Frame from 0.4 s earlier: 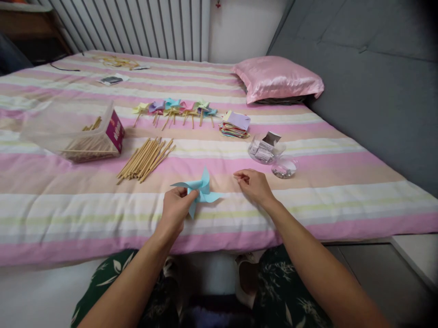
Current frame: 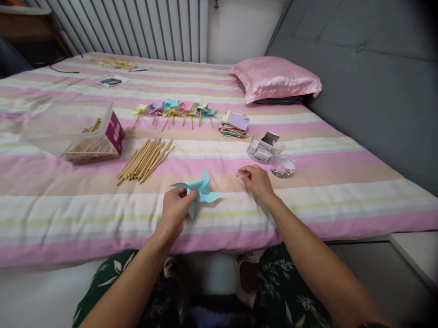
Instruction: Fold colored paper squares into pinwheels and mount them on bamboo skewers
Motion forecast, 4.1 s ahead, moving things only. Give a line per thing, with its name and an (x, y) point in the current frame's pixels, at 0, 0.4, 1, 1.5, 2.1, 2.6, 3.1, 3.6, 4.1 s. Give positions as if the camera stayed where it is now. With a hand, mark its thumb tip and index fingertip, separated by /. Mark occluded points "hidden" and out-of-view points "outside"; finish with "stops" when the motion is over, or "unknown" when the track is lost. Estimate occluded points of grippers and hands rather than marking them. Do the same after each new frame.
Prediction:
light blue paper pinwheel: (201, 191) (202, 192) (202, 191) (205, 191) (208, 192) stops
small metal thumbtack: (237, 174) hidden hidden hidden (211, 198) (211, 200) (211, 202) hidden hidden
left hand: (199, 192)/(195, 198) (199, 191)/(195, 198) (202, 190)/(199, 196) (206, 192)/(201, 202) (211, 196)/(210, 199) (211, 196)/(209, 203) (212, 196)/(208, 204) (211, 195)/(207, 206) (211, 197)/(204, 209)
right hand: (244, 177)/(239, 172) (241, 179)/(236, 177) (239, 179)/(235, 180) (209, 202)/(209, 202) (211, 198)/(211, 197) (212, 198)/(213, 200) (214, 197)/(214, 199) (213, 196)/(218, 184) (213, 197)/(213, 199)

